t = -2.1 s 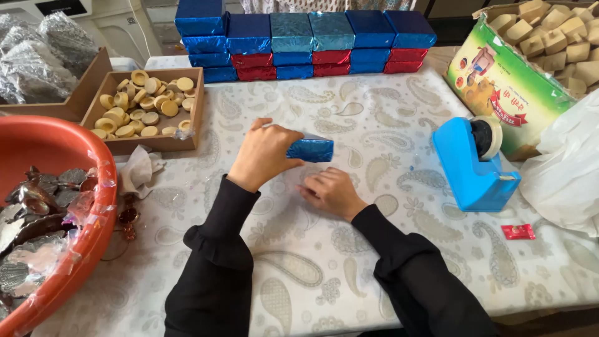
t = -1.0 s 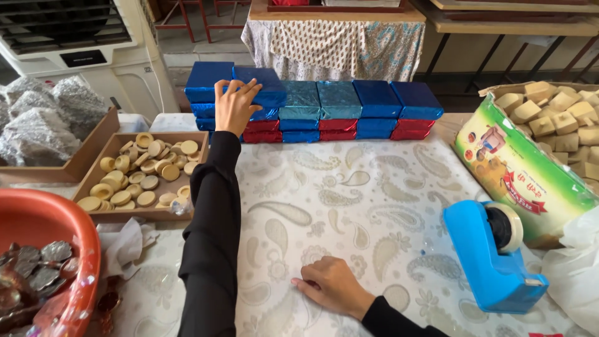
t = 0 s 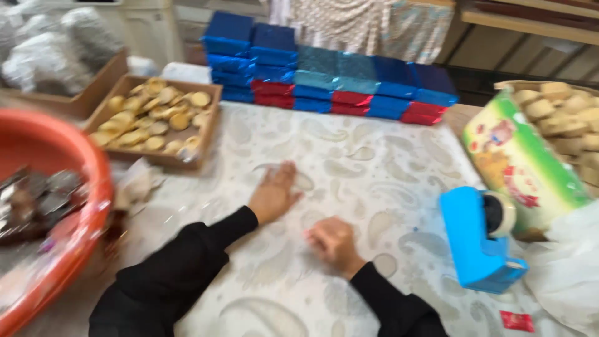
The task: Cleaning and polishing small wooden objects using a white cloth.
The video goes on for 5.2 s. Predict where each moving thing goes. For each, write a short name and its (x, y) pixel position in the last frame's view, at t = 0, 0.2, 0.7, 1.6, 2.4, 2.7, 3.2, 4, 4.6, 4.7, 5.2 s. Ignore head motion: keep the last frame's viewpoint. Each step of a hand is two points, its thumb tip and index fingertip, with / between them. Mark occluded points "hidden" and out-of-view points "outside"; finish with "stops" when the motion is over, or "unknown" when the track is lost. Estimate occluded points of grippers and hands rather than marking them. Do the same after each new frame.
crumpled wad of clear tape: (17, 276) (17, 276) (17, 276) (20, 295) (21, 296) (168, 307) (310, 226) (319, 243) (302, 248) stops
left hand: (301, 198)/(294, 168) (305, 290)/(309, 251) (64, 245)/(67, 211) (10, 316)/(41, 284) (31, 309)/(24, 294) outside/(183, 326) (311, 234)/(315, 224) (102, 169)/(106, 160) (78, 202)/(80, 192) (66, 201)/(67, 187) (93, 200)/(92, 194)
right hand: (307, 237)/(312, 238) (315, 230)/(320, 233) (296, 246)/(309, 253) (293, 247)/(305, 251) (293, 249)/(304, 254) (301, 246)/(312, 250) (323, 222)/(313, 211) (322, 235)/(313, 238) (306, 244)/(298, 247) (306, 244)/(298, 248) (300, 247)/(298, 250)

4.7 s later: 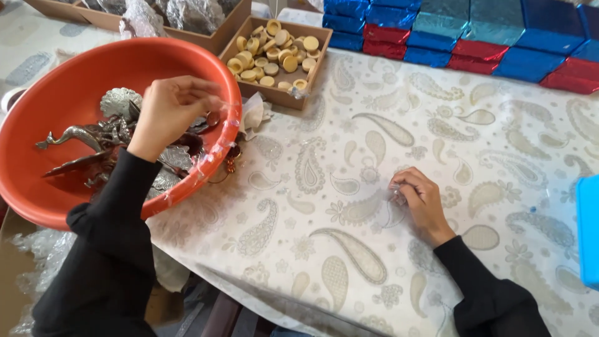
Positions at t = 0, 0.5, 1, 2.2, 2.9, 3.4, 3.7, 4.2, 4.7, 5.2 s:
crumpled wad of clear tape: (396, 193) (398, 192) (405, 190) (242, 164) (244, 162) (241, 163) (239, 164) (265, 131) (287, 129) (248, 163)
left hand: (216, 101)/(216, 91) (229, 108)/(229, 102) (224, 107)/(210, 100) (225, 108)/(215, 91) (222, 119)/(232, 112) (247, 134)/(249, 126) (216, 106)/(223, 95) (263, 110)/(255, 82) (248, 119)/(272, 88) (211, 164)/(208, 161)
right hand: (403, 187)/(393, 189) (396, 187)/(393, 190) (390, 188)/(392, 188) (229, 142)/(232, 150) (230, 141)/(234, 151) (233, 152)/(235, 158) (230, 148)/(230, 153) (277, 108)/(260, 111) (286, 116)/(283, 103) (240, 139)/(240, 142)

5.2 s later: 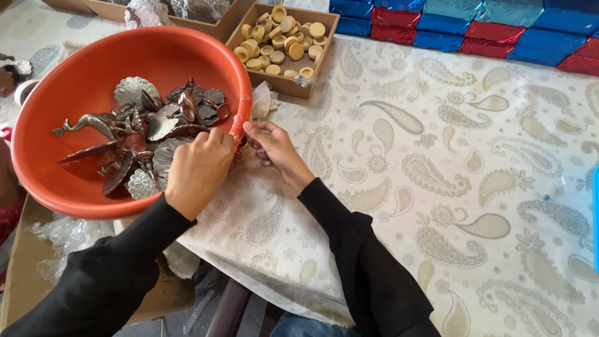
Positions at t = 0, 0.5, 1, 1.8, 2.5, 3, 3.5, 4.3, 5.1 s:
crumpled wad of clear tape: (257, 150) (257, 155) (258, 155) (259, 153) (296, 110) (265, 148) (256, 149) (264, 126) (282, 149)
left hand: (222, 151)/(219, 149) (163, 105)/(166, 107) (202, 160)/(207, 151) (198, 135)/(194, 132) (290, 105)/(292, 99) (204, 162)/(203, 158) (206, 150)/(209, 133) (242, 125)/(238, 118) (211, 165)/(203, 157)
right hand: (249, 126)/(249, 129) (242, 132)/(240, 137) (245, 132)/(243, 137) (244, 129)/(243, 134) (300, 91)/(294, 73) (253, 125)/(249, 124) (243, 127)/(243, 133) (255, 101)/(253, 112) (266, 116)/(257, 120)

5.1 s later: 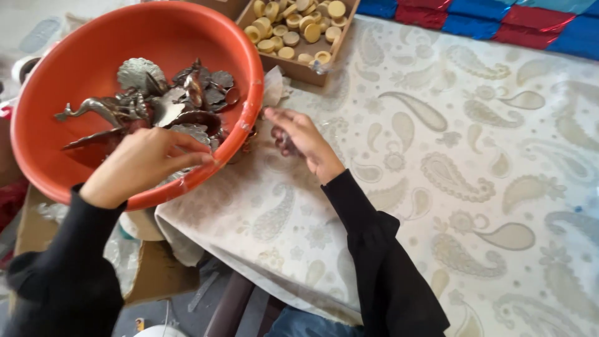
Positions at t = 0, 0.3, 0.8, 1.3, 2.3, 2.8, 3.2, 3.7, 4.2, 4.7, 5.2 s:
crumpled wad of clear tape: (286, 144) (264, 152) (269, 146) (294, 104) (265, 146) (304, 108) (293, 126) (260, 143) (308, 110) (312, 108) (306, 100)
left hand: (209, 159)/(201, 149) (204, 162)/(202, 155) (183, 102)/(188, 95) (277, 95)/(291, 48) (169, 67)/(165, 69) (283, 90)/(293, 84) (242, 102)/(236, 100) (195, 54)/(196, 59) (294, 83)/(291, 51) (246, 80)/(245, 76) (253, 40)/(244, 39)
right hand: (271, 108)/(261, 111) (246, 123)/(247, 131) (258, 120)/(254, 123) (301, 85)/(286, 71) (256, 124)/(250, 127) (309, 87)/(301, 76) (287, 103)/(273, 92) (250, 123)/(246, 128) (305, 81)/(293, 80) (314, 86)/(307, 77) (310, 76)/(297, 71)

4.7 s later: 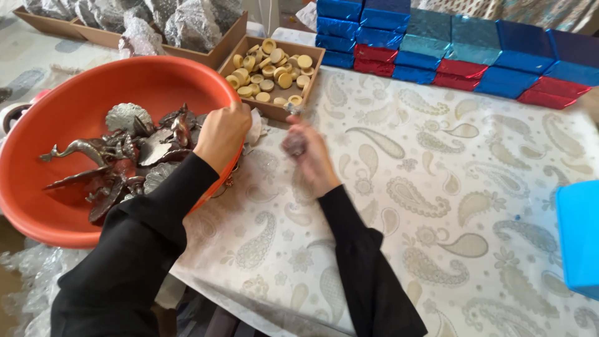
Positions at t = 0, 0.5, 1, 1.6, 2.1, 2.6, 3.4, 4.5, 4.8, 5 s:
crumpled wad of clear tape: (295, 144) (290, 137) (289, 143) (367, 113) (406, 114) (400, 111) (437, 123) (401, 129) (391, 121) (396, 114)
small clump of clear tape: (292, 108) (292, 108) (292, 108) (292, 108) (304, 103) (342, 95) hidden hidden hidden hidden
left hand: (236, 122)/(235, 119) (244, 89)/(236, 89) (209, 110)/(200, 108) (345, 68)/(356, 75) (309, 108)/(308, 103) (337, 89)/(328, 86) (419, 142)/(435, 131) (403, 109)/(402, 105) (399, 99)/(393, 102) (394, 103)/(390, 99)
right hand: (296, 126)/(290, 118) (293, 117)/(281, 114) (287, 124)/(280, 119) (376, 90)/(369, 86) (417, 107)/(418, 90) (412, 105)/(414, 83) (456, 108)/(454, 114) (408, 111)/(401, 84) (405, 105)/(397, 81) (419, 100)/(409, 76)

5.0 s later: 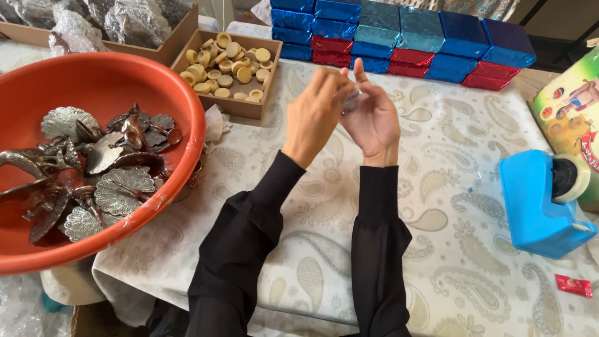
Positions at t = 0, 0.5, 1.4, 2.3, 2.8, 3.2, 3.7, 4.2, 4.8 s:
crumpled wad of clear tape: (351, 98) (381, 107) (382, 92) hidden hidden hidden hidden hidden hidden
left hand: (347, 87)/(344, 84) (325, 84)/(324, 82) (389, 106)/(384, 103) (247, 236)/(264, 220) (98, 253)/(110, 225) (59, 243)/(67, 240) (138, 224)/(144, 195) (141, 219)/(144, 205) (206, 141)/(193, 126)
right hand: (371, 83)/(360, 61) (393, 93)/(382, 90) (393, 72)/(388, 65) (462, 98)/(444, 112) (433, 75)/(418, 100) (177, 194)/(165, 177) (181, 201)/(164, 186) (183, 203)/(167, 188) (234, 131)/(224, 125)

